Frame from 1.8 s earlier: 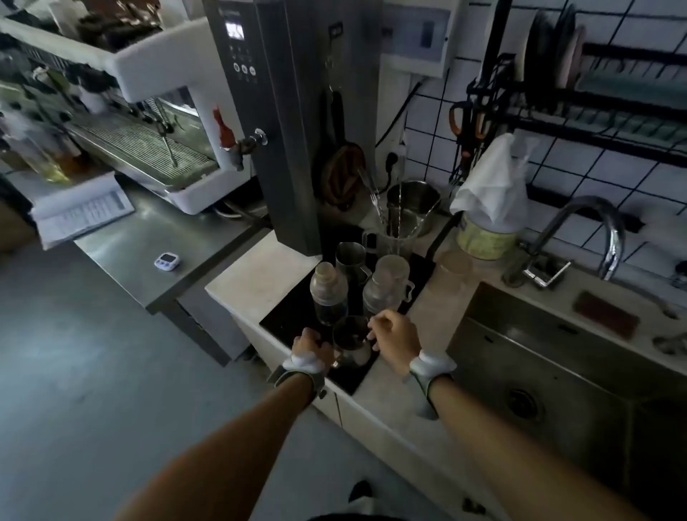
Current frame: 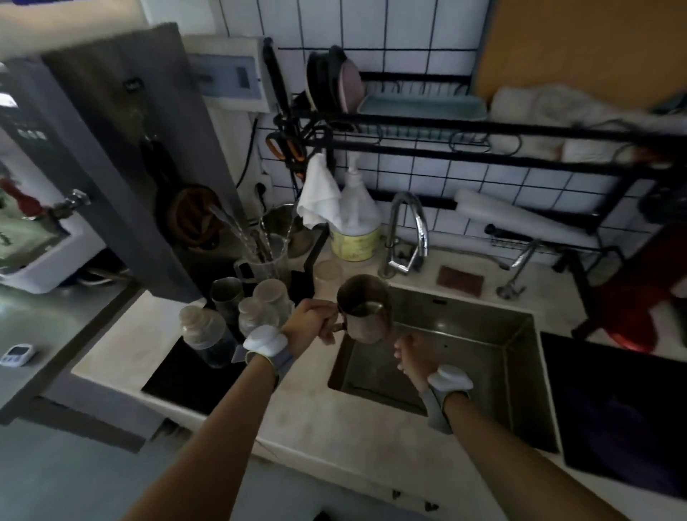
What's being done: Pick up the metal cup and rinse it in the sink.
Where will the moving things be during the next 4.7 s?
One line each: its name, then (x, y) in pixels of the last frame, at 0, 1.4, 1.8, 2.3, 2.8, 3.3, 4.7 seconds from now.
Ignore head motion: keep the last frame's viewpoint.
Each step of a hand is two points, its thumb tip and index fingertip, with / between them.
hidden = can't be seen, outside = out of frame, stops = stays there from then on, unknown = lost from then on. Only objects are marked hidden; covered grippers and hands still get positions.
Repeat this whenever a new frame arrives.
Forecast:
metal cup with handle: (365, 309) (441, 263) (427, 294) (402, 303) (406, 277) (419, 279) (414, 276)
left hand: (331, 307)/(328, 326) (407, 262)/(400, 287) (396, 295)/(405, 309) (381, 305)/(393, 317) (389, 280)/(397, 289) (397, 282)/(403, 288) (392, 280)/(397, 287)
right hand: (399, 338)/(393, 350) (438, 331)/(431, 343) (458, 334)/(451, 347) (453, 312)/(447, 320) (439, 253)/(438, 259) (427, 240)/(426, 240) (419, 257)/(416, 257)

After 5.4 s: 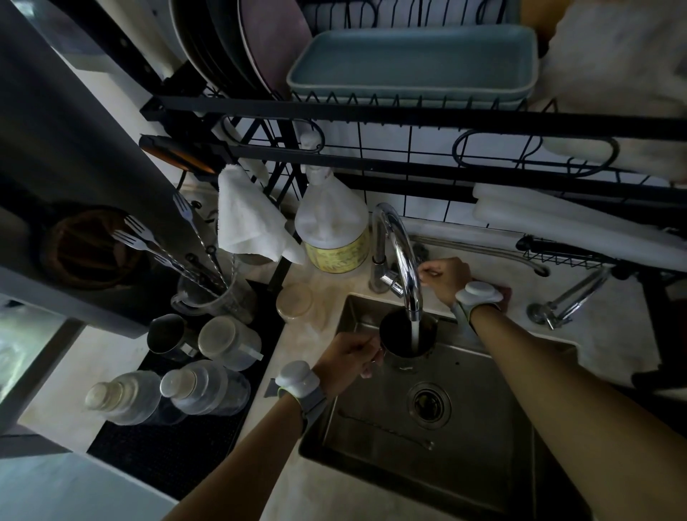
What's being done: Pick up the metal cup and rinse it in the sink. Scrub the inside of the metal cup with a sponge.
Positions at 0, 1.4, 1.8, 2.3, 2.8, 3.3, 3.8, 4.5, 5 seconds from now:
metal cup with handle: (408, 338) (410, 342) (411, 343) (408, 344) (402, 347) (406, 407) (419, 429) (419, 426) (412, 408)
left hand: (374, 342)/(379, 361) (374, 345)/(381, 363) (377, 345)/(381, 366) (375, 347)/(377, 368) (379, 353)/(378, 387) (387, 406)/(376, 445) (378, 405)/(371, 447) (385, 398)/(375, 432) (383, 387)/(371, 433)
right hand: (421, 274)/(418, 273) (421, 272)/(423, 272) (423, 271)/(422, 276) (420, 266)/(419, 265) (444, 310)/(440, 309) (469, 388)/(462, 386) (467, 415)/(455, 428) (476, 420)/(470, 419) (477, 425)/(472, 423)

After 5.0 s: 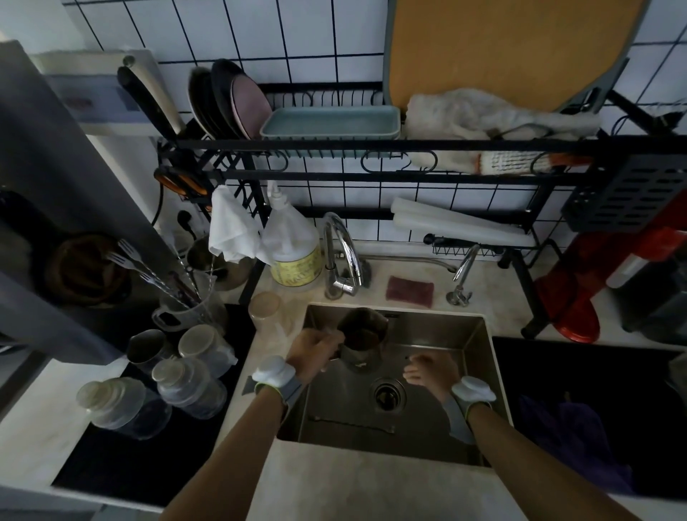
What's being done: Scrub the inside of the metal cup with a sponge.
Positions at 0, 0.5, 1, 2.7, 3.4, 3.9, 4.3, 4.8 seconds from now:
metal cup with handle: (362, 339) (359, 329) (358, 328) (334, 325) (333, 312) (336, 303) (336, 312) (365, 325)
left hand: (340, 332)/(335, 360) (347, 330)/(338, 361) (336, 325)/(327, 360) (341, 341)/(334, 342) (338, 332)/(330, 332) (339, 324)/(340, 312) (344, 327)/(335, 325) (352, 317)/(346, 324)
right hand: (413, 363)/(412, 367) (410, 362)/(413, 367) (410, 368)/(407, 368) (430, 354)/(416, 368) (418, 363)/(416, 364) (413, 346)/(403, 352) (414, 355)/(412, 355) (409, 337)/(407, 339)

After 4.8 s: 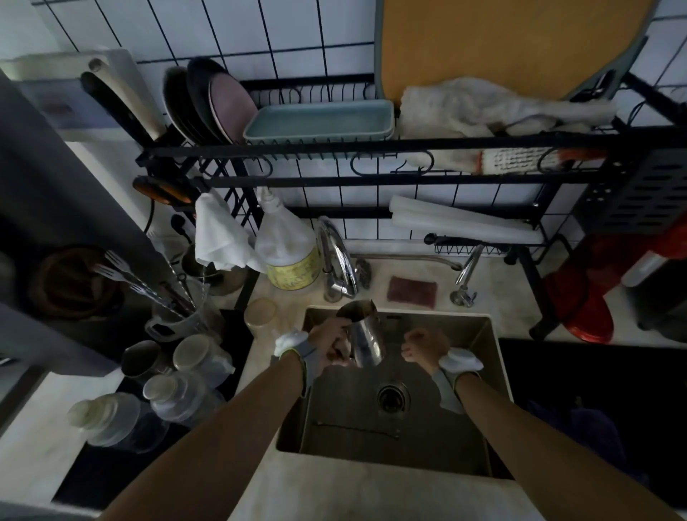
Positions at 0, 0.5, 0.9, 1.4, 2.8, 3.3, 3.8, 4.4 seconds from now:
metal cup with handle: (362, 333) (363, 331) (366, 325) (365, 325) (347, 330) (352, 335) (356, 328) (349, 332)
left hand: (348, 324)/(342, 333) (346, 326)/(341, 332) (348, 319)/(342, 324) (347, 320)/(343, 325) (325, 332)/(325, 339) (325, 336)/(326, 342) (330, 330)/(323, 336) (325, 336)/(317, 343)
right hand: (410, 342)/(408, 343) (404, 319)/(401, 323) (399, 309)/(403, 296) (398, 306)/(402, 293) (404, 294)/(402, 288) (361, 260)/(358, 263) (353, 263)/(356, 270) (394, 319)/(402, 286)

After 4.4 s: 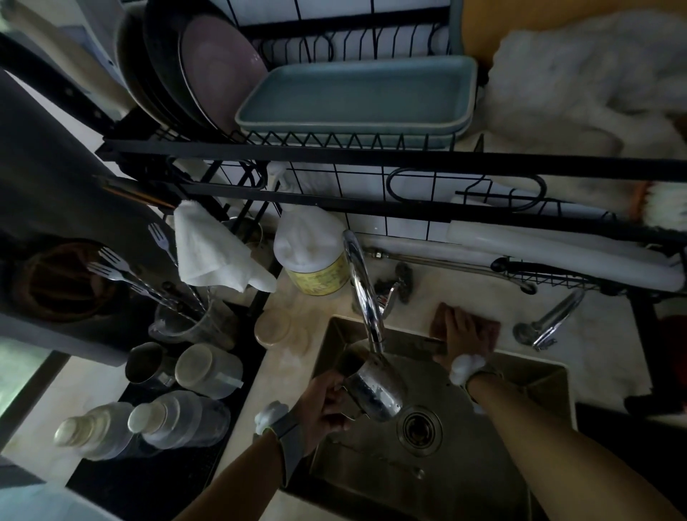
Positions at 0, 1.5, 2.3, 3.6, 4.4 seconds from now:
metal cup with handle: (371, 382) (367, 391) (371, 402) (384, 399) (370, 386)
reddish-brown sponge: (466, 327) (416, 436) hidden hidden hidden
left hand: (342, 381)/(329, 395) (374, 412)/(373, 419) (374, 435)/(378, 434) (376, 433)/(373, 429) (371, 422)/(366, 420)
right hand: (434, 354)/(450, 312) (428, 407)/(429, 426) (390, 415)/(389, 406) (399, 417)/(402, 403) (380, 415)/(381, 400)

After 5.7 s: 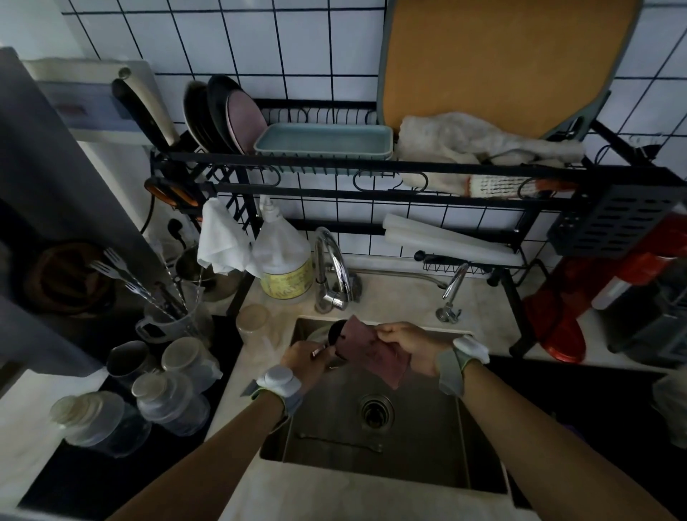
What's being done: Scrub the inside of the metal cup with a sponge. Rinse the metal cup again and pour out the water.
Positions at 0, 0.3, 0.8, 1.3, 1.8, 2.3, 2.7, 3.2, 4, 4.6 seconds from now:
metal cup with handle: (334, 342) (334, 346) (333, 330) (338, 330) (337, 329) (343, 327) (347, 327) (348, 327) (340, 329) (346, 333)
reddish-brown sponge: (371, 351) (386, 341) (389, 317) (384, 302) (395, 299) (394, 284) stops
left hand: (332, 350)/(326, 369) (327, 348)/(323, 367) (324, 334)/(322, 352) (326, 332)/(324, 345) (323, 329)/(321, 344) (323, 327)/(320, 343) (325, 327)/(315, 343) (327, 326)/(318, 343) (322, 329)/(317, 348) (326, 333)/(322, 352)
right hand: (376, 337)/(365, 335) (394, 330)/(382, 323) (403, 318)/(391, 317) (395, 309)/(388, 298) (405, 291)/(408, 294) (342, 279)/(344, 285) (350, 287)/(348, 292) (352, 289)/(350, 293) (353, 285)/(354, 297) (355, 284)/(354, 297)

